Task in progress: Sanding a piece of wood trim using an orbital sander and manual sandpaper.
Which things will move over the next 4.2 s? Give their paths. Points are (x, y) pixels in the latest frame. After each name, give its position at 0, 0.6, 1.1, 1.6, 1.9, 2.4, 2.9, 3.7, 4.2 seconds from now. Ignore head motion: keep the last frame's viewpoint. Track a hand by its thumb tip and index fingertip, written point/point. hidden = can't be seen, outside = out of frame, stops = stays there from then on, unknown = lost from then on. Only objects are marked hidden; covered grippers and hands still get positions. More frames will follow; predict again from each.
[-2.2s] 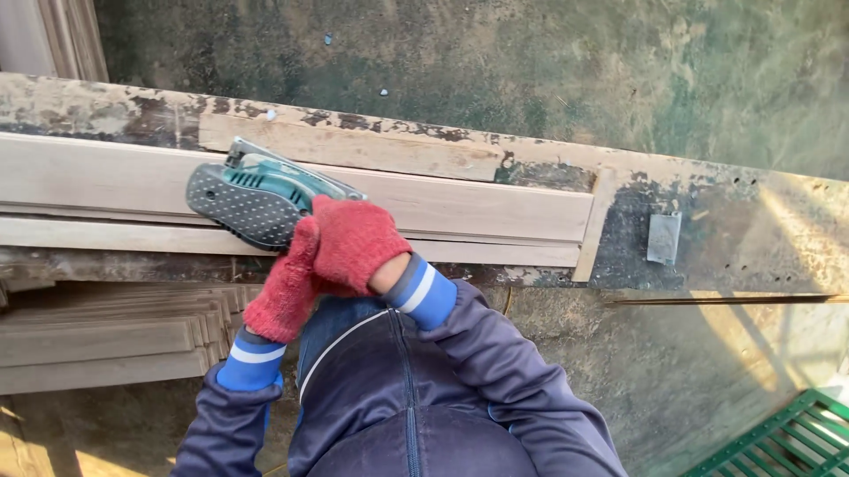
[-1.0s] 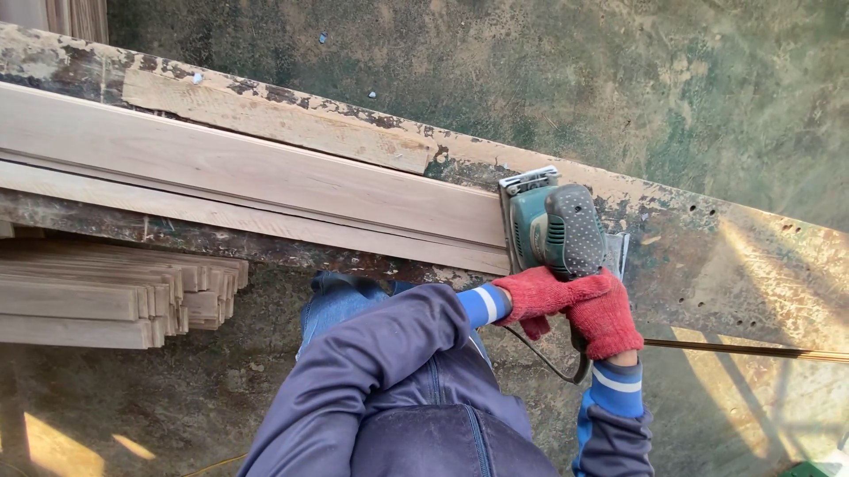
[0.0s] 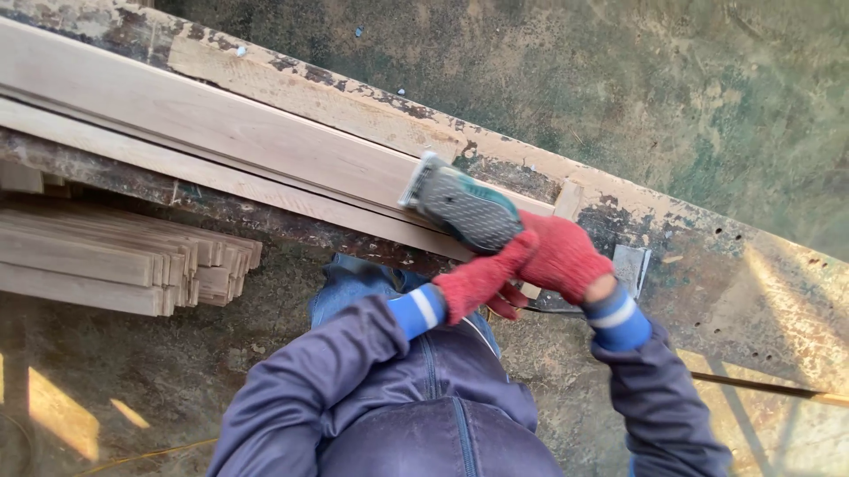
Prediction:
teal orbital sander: (462, 207) (539, 216) (369, 193) (186, 162) (32, 147) outside outside (311, 213) (483, 241)
left hand: (538, 237)/(534, 267) (278, 254)/(283, 243) (204, 238)/(217, 236) (100, 237)/(119, 235) (96, 254)/(118, 252) (100, 294)/(119, 289) (104, 282)/(125, 277) (284, 252)/(299, 246) (322, 256)/(327, 250)
right hand: (510, 249)/(515, 240) (575, 276)/(592, 248) (385, 236)/(427, 217) (195, 197)/(239, 178) (45, 189)/(94, 160) outside outside (320, 269)/(362, 238) (483, 295)/(512, 295)

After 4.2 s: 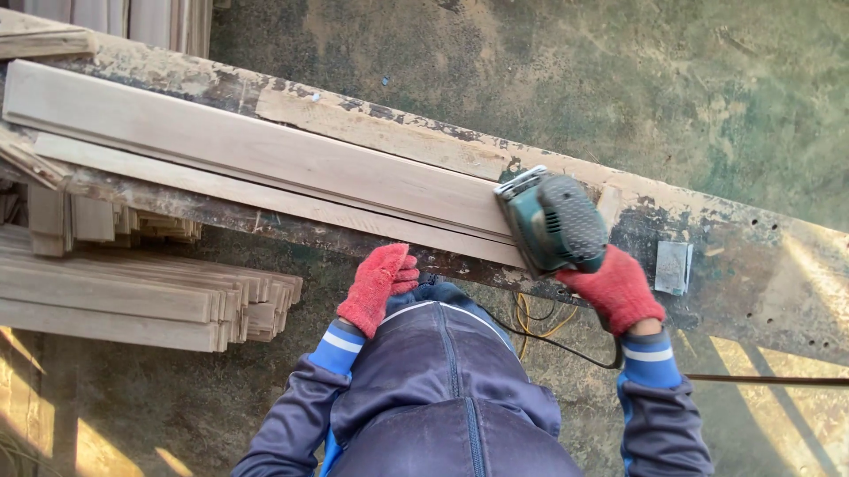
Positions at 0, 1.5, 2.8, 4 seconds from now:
teal orbital sander: (550, 223) (560, 207) (823, 276) (798, 270)
left hand: (401, 252)/(401, 249) (340, 185)/(312, 152) (594, 452)/(630, 428) (535, 214)/(534, 185)
right hand: (558, 270)/(583, 270) (562, 255)/(585, 250) (805, 315)/(808, 311) (787, 302)/(783, 298)

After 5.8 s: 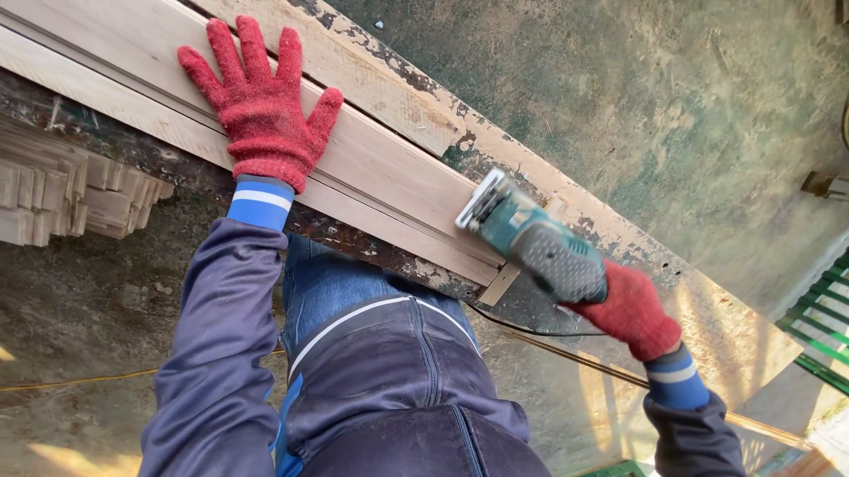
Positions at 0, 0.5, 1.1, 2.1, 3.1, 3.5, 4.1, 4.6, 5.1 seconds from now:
teal orbital sander: (537, 241) (540, 242) (711, 225) (591, 250) (432, 203) (515, 239) (522, 234) (541, 226) (556, 221)
left hand: (339, 90)/(291, 28) (342, 86)/(294, 26) (350, 76)/(301, 9) (330, 66)/outside (318, 68)/(262, 3) (320, 68)/(269, 5) (326, 67)/(274, 2) stops
right hand: (564, 304)/(577, 271) (568, 305)/(581, 272) (699, 299)/(704, 291) (593, 330)/(608, 311) (465, 274)/(479, 234) (542, 305)/(557, 272) (551, 302)/(565, 267) (565, 296)/(582, 266) (575, 292)/(595, 267)

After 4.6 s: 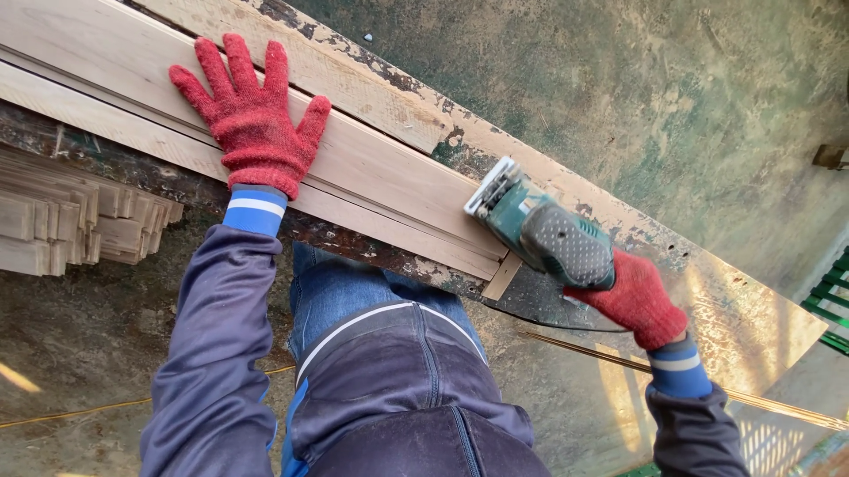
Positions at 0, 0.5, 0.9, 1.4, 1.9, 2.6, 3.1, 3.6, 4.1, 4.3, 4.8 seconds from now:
teal orbital sander: (544, 228) (558, 222) (545, 254) (457, 211) (524, 232) (689, 289) (677, 306) (680, 288) stops
folded gray sandpaper: (598, 276) (598, 276) (598, 276) (598, 276) (598, 276) (598, 276) (598, 276) (593, 267) (432, 157) (248, 101) (338, 130)
left hand: (327, 96)/(275, 40) (328, 97)/(277, 42) (329, 99)/(278, 42) (318, 94)/(278, 44) (320, 93)/(281, 42) (314, 89)/(274, 36) (313, 85)/(270, 32) (302, 90)/(260, 29) (145, 17)/outside (156, 21)/outside (153, 16)/outside
right hand: (572, 295)/(587, 265) (582, 291)/(599, 265) (576, 319)/(587, 291) (491, 272)/(506, 243) (542, 297)/(565, 271) (665, 347)/(670, 335) (665, 348)/(667, 341) (573, 265)/(613, 260) (395, 143)/(420, 117) (184, 123)/(216, 81) (280, 140)/(313, 100)

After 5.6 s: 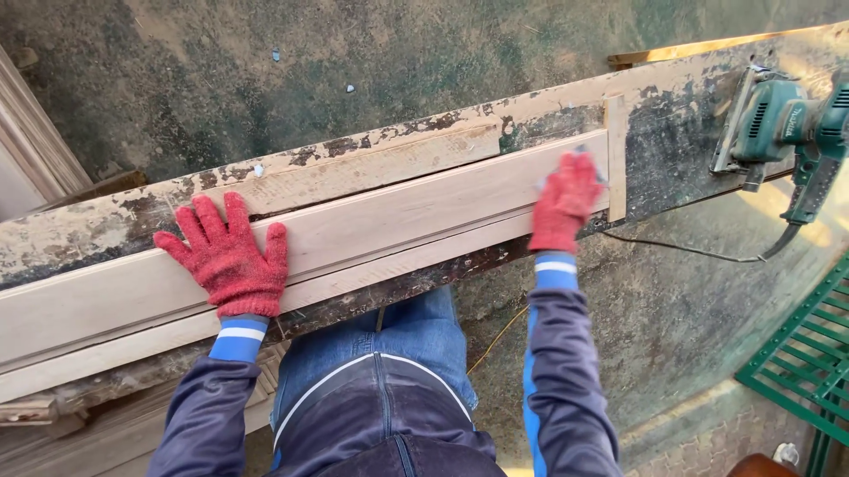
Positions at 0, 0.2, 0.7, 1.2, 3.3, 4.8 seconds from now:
folded gray sandpaper: (578, 170) (406, 221) (421, 220) (423, 224) (559, 168) (436, 207)
right hand: (546, 179)/(558, 153) (421, 224)/(404, 203) (409, 246)/(398, 209) (417, 252)/(406, 220) (526, 189)/(544, 157) (424, 239)/(423, 202)

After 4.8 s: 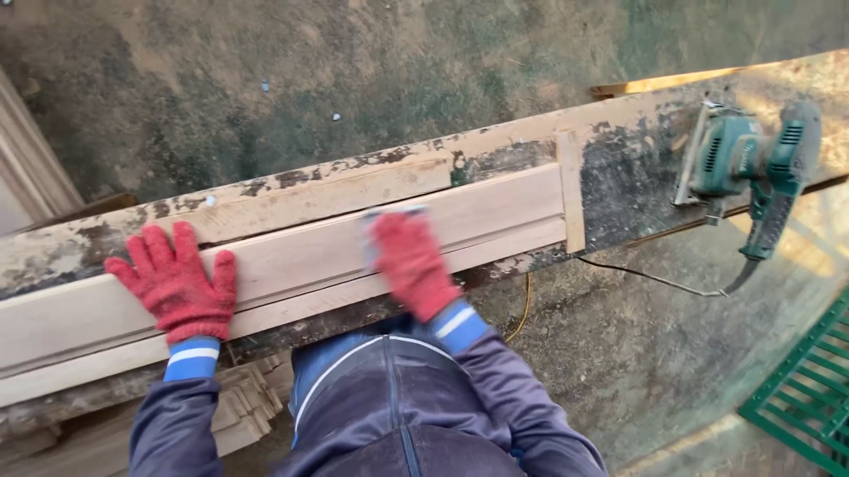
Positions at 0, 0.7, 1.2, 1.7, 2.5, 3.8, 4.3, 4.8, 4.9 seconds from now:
folded gray sandpaper: (393, 227) (382, 220) (166, 281) (225, 256) (340, 222) (454, 214) (436, 220) (515, 191) (420, 221)
left hand: (230, 251)/(179, 220) (217, 255)/(153, 222) (34, 282)/outside (27, 285)/outside (39, 274)/outside (178, 247)/(111, 226) (177, 244)/(114, 217) (178, 250)/(115, 228) (179, 250)/(118, 227)
right hand: (382, 258)/(378, 221) (366, 250)/(365, 216) (160, 309)/(151, 269) (214, 285)/(222, 248) (331, 247)/(333, 215) (430, 251)/(430, 220) (425, 253)/(413, 229) (484, 218)/(486, 206) (415, 243)/(412, 214)

